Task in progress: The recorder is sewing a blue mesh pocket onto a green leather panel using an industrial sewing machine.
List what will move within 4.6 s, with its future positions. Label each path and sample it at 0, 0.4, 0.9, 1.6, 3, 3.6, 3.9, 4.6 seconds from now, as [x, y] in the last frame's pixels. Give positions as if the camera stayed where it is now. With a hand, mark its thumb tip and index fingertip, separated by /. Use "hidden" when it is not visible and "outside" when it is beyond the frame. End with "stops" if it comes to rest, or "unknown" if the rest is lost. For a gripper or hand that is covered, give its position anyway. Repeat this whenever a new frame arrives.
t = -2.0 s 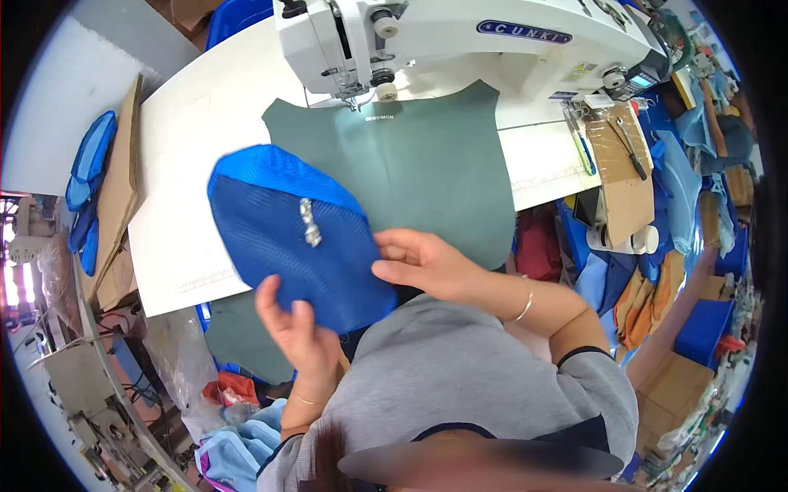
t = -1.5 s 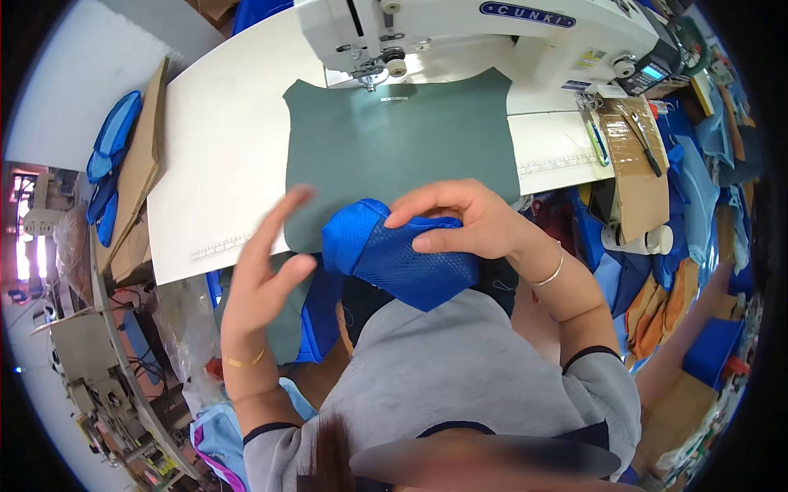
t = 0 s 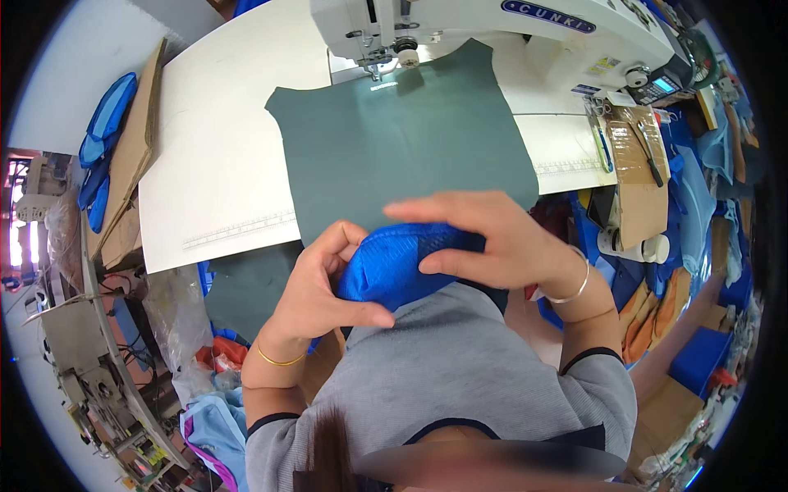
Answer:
blue mesh pocket: [400, 264] [413, 290] [410, 298] [419, 299] [380, 300] [337, 195] [342, 182] [346, 182]
left hand: [398, 314]/[376, 256] [413, 316]/[398, 296] [406, 321]/[401, 301] [402, 309]/[409, 297] [354, 312]/[348, 303] [353, 126]/[349, 126] [354, 118]/[351, 120] [366, 117]/[363, 113]
right hand: [426, 260]/[391, 212] [433, 320]/[420, 268] [423, 319]/[415, 282] [427, 322]/[431, 299] [412, 331]/[407, 286] [373, 151]/[377, 158] [373, 148]/[382, 158] [381, 159]/[388, 168]

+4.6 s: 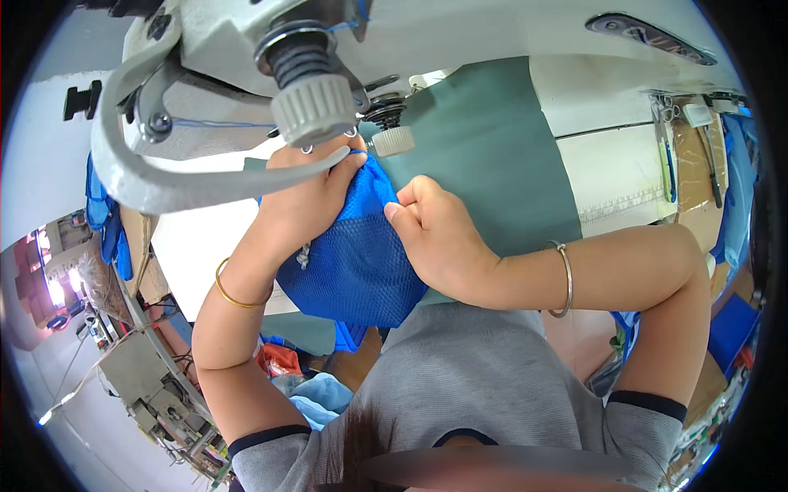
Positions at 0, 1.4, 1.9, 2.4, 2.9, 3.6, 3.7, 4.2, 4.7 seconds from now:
blue mesh pocket: [351, 252] [324, 242] [326, 239] [309, 205] stops
green leather panel: [449, 172] [449, 172] [440, 206] [440, 189] [441, 181] [442, 178] [438, 180] [437, 197] [441, 189]
left hand: [359, 160]/[354, 153] [377, 210]/[386, 170] [380, 209]/[392, 167] [368, 164]/[373, 129] [366, 154]/[369, 123] [369, 151]/[366, 121] [370, 151]/[366, 123] [372, 161]/[367, 127] [380, 168]/[372, 130]
right hand: [389, 211]/[399, 214] [388, 202]/[398, 212] [419, 169]/[404, 147] [421, 130]/[427, 113] [418, 121]/[421, 96] [430, 110]/[440, 106] [425, 116]/[433, 108] [390, 162]/[402, 167] [425, 158]/[398, 133]

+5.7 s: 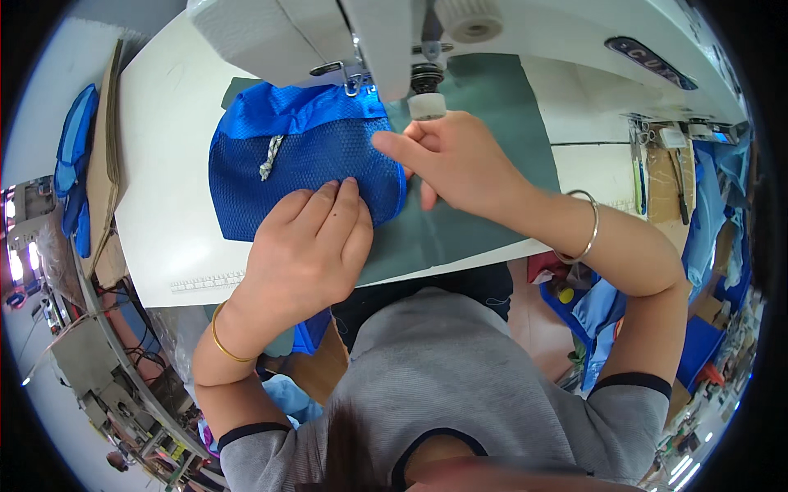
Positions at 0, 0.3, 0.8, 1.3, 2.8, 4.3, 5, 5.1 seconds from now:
blue mesh pocket: [305, 157] [312, 167] [305, 172] [296, 167] [288, 131] [293, 138] [298, 156] [299, 159]
green leather panel: [416, 203] [418, 212] [417, 199] [404, 170] [400, 182] [418, 152] [431, 155] [433, 158]
left hand: [349, 239]/[352, 207] [381, 173]/[386, 134] [374, 167]/[382, 133] [378, 161]/[380, 127] [318, 168]/[323, 145] [327, 195]/[322, 163] [369, 227]/[386, 208] [373, 229]/[387, 210]
right hand: [387, 148]/[411, 167] [385, 156]/[397, 177] [404, 169]/[408, 171] [417, 167]/[399, 131] [393, 167]/[379, 139] [372, 181]/[360, 163] [435, 240]/[423, 216] [438, 243]/[425, 219]

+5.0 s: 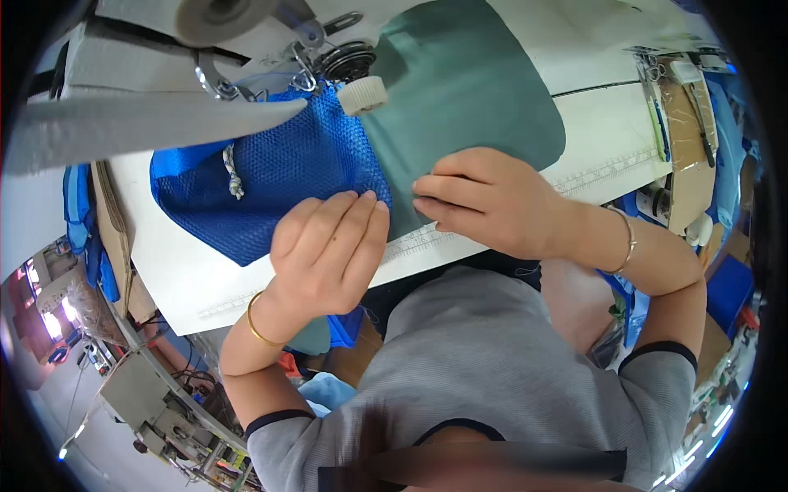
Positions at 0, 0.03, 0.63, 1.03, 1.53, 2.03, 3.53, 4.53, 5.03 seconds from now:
blue mesh pocket: [273, 172] [276, 175] [283, 185] [286, 187] [286, 194] [286, 177] [256, 126] [254, 141] [251, 143]
green leather panel: [419, 135] [422, 137] [424, 136] [427, 136] [419, 127] [393, 128] [364, 93] [381, 152] [381, 154]
left hand: [366, 227]/[378, 206] [372, 228]/[381, 206] [390, 238]/[393, 215] [398, 239]/[399, 215] [399, 244]/[398, 216] [383, 169]/[361, 127] [361, 155]/[344, 132] [350, 161]/[347, 145] [353, 166]/[358, 149]
right hand: [443, 226]/[423, 204] [447, 228]/[427, 207] [453, 231]/[438, 208] [449, 235]/[431, 211] [447, 219]/[418, 197] [445, 223]/[407, 193] [415, 166]/[372, 138] [417, 170]/[415, 146] [418, 169]/[403, 147]

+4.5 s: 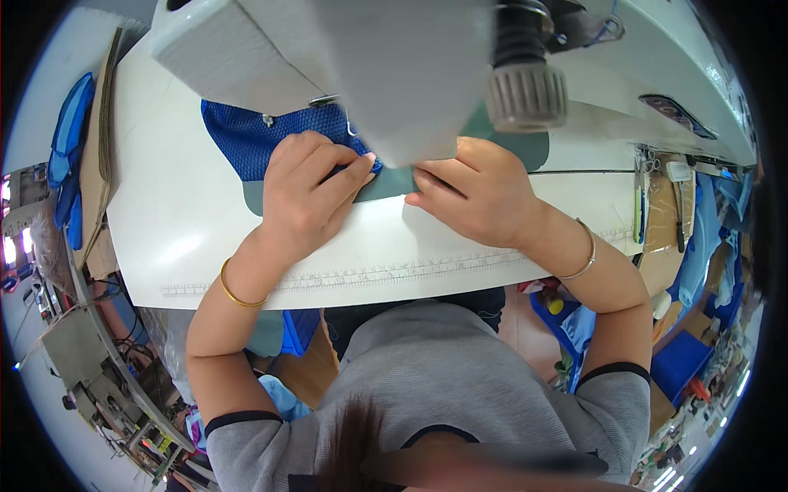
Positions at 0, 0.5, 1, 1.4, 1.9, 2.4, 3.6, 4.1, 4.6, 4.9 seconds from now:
blue mesh pocket: [277, 133] [273, 134] [230, 156] [275, 127] [275, 94] [261, 88] [267, 75] [269, 77] [241, 49] [304, 209]
green leather panel: [394, 180] [394, 181] [266, 206] [403, 124] [258, 162] [254, 150] [257, 143] [255, 139] [335, 127] [232, 136]
left hand: [362, 180]/[366, 165] [363, 185]/[375, 171] [365, 192]/[378, 173] [371, 187]/[377, 169] [364, 159]/[363, 148] [359, 144]/[363, 128] [364, 134]/[364, 121] [363, 127]/[363, 119] [328, 97]/[337, 87] [322, 130]/[333, 104]
right hand: [420, 204]/[426, 183] [422, 203]/[417, 181] [423, 202]/[415, 179] [423, 202]/[412, 177] [412, 183]/[402, 146] [409, 173]/[395, 126] [409, 168]/[414, 134] [416, 166]/[403, 113] [410, 163]/[431, 135] [427, 130]/[436, 114]

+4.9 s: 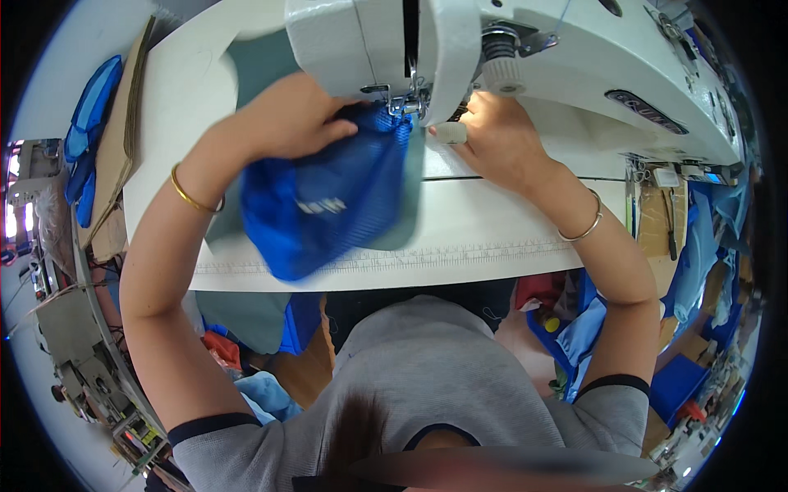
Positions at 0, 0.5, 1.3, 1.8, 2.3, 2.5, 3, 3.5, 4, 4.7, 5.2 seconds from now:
blue mesh pocket: [323, 197] [363, 211] [353, 212] [338, 214] [335, 213] [340, 215] [336, 211] [335, 209] [337, 206] [321, 161] [323, 147]
green leather panel: [265, 123] [265, 111] [261, 112] [276, 107] [287, 111] [286, 110] [295, 99] [290, 102] [290, 98] [292, 92] [394, 189]
left hand: [347, 127]/[357, 105] [365, 132]/[364, 118] [364, 118]/[366, 108] [381, 160]/[400, 131] [382, 156]/[401, 130] [381, 156]/[403, 130] [381, 158]/[396, 133] [378, 158]/[395, 132] [375, 155]/[392, 130] [358, 244]/[374, 217] [355, 177]/[377, 154]
right hand: [438, 135]/[446, 121] [399, 137]/[416, 142] [399, 138]/[406, 153] [397, 187]/[403, 188] [407, 212]/[414, 171] [409, 210]/[416, 170] [405, 215]/[412, 172] [405, 215]/[412, 173] [408, 209]/[412, 168] [415, 231]/[414, 195] [410, 229]/[410, 196]

